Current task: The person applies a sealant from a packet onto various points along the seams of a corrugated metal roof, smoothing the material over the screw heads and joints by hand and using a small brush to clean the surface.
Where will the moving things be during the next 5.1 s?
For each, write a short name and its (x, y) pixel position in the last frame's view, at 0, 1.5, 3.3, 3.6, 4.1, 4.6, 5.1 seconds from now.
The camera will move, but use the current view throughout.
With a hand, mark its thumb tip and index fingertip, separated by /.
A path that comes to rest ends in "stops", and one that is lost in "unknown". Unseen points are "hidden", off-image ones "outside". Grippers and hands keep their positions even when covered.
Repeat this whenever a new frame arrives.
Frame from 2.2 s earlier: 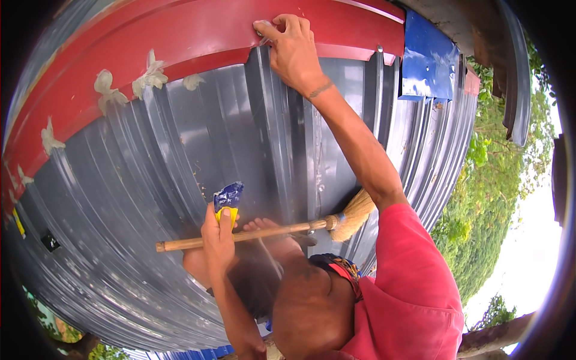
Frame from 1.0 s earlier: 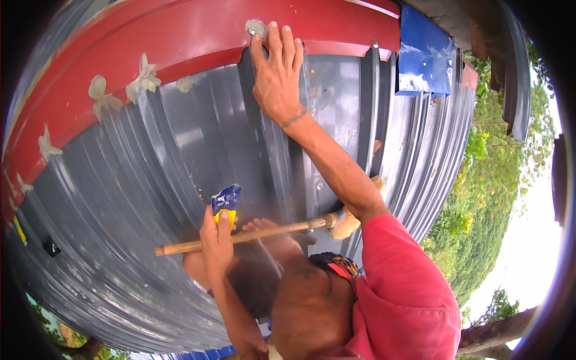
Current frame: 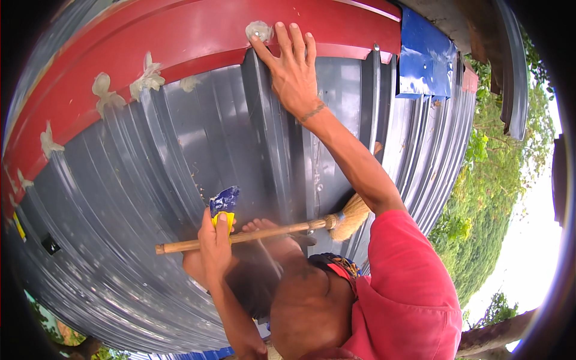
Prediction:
blue and yellow sealant packet: (223, 207) hidden (223, 209) (223, 211) (223, 212) (224, 212) (208, 206)
right hand: (277, 61)/(259, 41) (280, 58)/(264, 33) (282, 63)/(257, 37) (290, 61)/(263, 39) (282, 55)/(251, 36) (283, 49)/(257, 30) (351, 91)/(372, 60)

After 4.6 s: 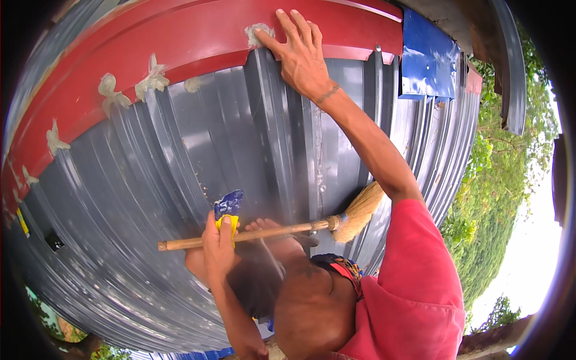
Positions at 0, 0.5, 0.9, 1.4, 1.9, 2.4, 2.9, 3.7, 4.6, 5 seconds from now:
blue and yellow sealant packet: (228, 211) (212, 204) (224, 196) (222, 209) (223, 211) (226, 210) (222, 205) (224, 205) (229, 209) (231, 208)
left hand: (227, 215)/(230, 214) (215, 210)/(224, 212) (222, 202)/(227, 199) (223, 208)/(224, 204) (220, 210)/(221, 200) (223, 209)/(226, 201) (226, 212)/(227, 214) (228, 213)/(230, 217) (231, 217)/(233, 220) (232, 217)/(234, 219)
right hand: (286, 51)/(261, 33) (354, 93)/(375, 62) (264, 171)/(245, 142) (240, 183)/(219, 174) (228, 187)/(214, 194) (230, 185)/(216, 194) (305, 87)/(290, 64) (292, 77)/(278, 54) (292, 76)/(267, 51) (289, 79)/(275, 54)

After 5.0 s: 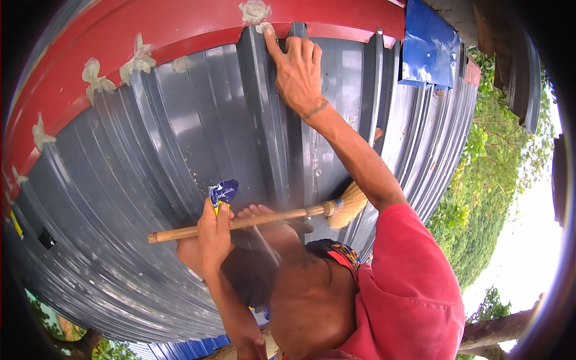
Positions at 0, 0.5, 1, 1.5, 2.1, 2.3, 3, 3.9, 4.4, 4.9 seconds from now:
blue and yellow sealant packet: (222, 195) (221, 195) (219, 196) (219, 198) (222, 199) (222, 197) (211, 204) (215, 206) (219, 208) (207, 193)
left hand: (224, 204)/(226, 207) (223, 204)/(225, 206) (221, 204)/(224, 206) (220, 208)/(223, 208) (222, 208)/(225, 207) (223, 206)/(225, 208) (215, 203)/(223, 204) (203, 210)/(202, 202) (205, 208)/(202, 203) (196, 196)/(202, 200)
right hand: (284, 59)/(270, 32) (291, 68)/(278, 42) (289, 65)/(275, 40) (293, 66)/(281, 39) (290, 70)/(277, 43) (282, 73)/(273, 44) (260, 153)/(236, 120) (221, 187)/(201, 180) (220, 179)/(204, 192) (288, 161)/(244, 148)

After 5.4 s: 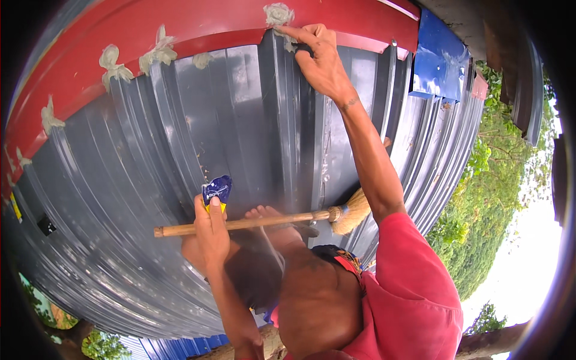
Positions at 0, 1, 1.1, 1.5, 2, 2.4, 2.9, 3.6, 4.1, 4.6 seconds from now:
right hand: (304, 55)/(280, 31) (308, 48)/(279, 28) (311, 49)/(283, 28) (285, 54)/(259, 34) (307, 55)/(280, 29) (298, 53)/(270, 30) (314, 53)/(291, 27) (291, 59)/(267, 31) (284, 63)/(268, 35) (271, 65)/(261, 40)

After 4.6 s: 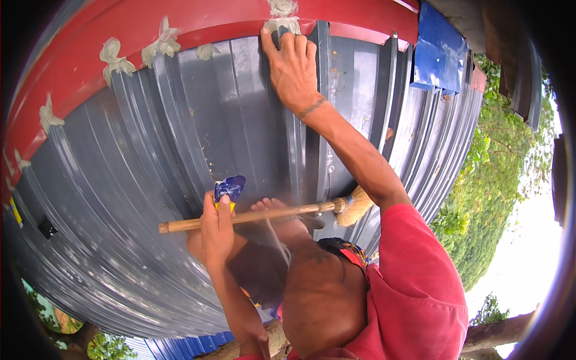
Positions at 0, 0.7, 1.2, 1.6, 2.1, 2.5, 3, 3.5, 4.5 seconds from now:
left hand: (223, 196)/(227, 198) (224, 197)/(227, 206) (223, 196)/(226, 202) (227, 193)/(229, 196) (232, 192)/(234, 195) (228, 192)/(230, 196) (227, 195)/(228, 199) (228, 187)/(234, 184) (220, 195)/(221, 193)
right hand: (276, 56)/(266, 31) (276, 57)/(271, 28) (291, 64)/(276, 36) (292, 56)/(280, 28) (268, 65)/(260, 38) (274, 60)/(273, 27) (262, 109)/(243, 77) (260, 175)/(232, 138) (251, 177)/(225, 174)

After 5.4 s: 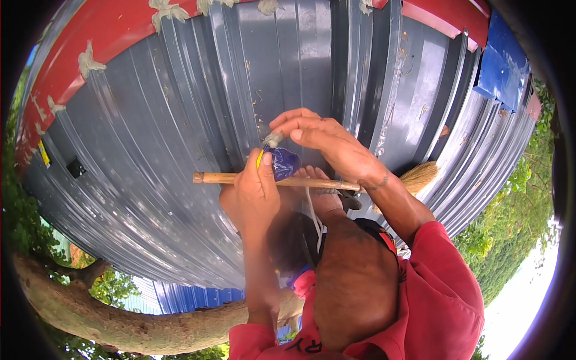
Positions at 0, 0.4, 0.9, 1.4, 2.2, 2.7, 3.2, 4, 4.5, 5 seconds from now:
blue and yellow sealant packet: (278, 163) (259, 147) (269, 146) (271, 145) (271, 155) (271, 155) (274, 150) (278, 151) stops
left hand: (264, 154)/(266, 159) (255, 157)/(250, 153) (265, 157)/(266, 153) (268, 155)/(269, 152) (269, 165)/(269, 159) (269, 165)/(268, 159) (269, 160)/(272, 158) (273, 160)/(273, 157) stops
right hand: (294, 133)/(274, 142) (423, 55)/(403, 33) (403, 29)/(385, 9) (415, 30)/(385, 4) (405, 22)/outside (417, 30)/outside (404, 28)/(385, 1) (400, 29)/(385, 4) (407, 34)/(384, 9) (410, 31)/(378, 7)

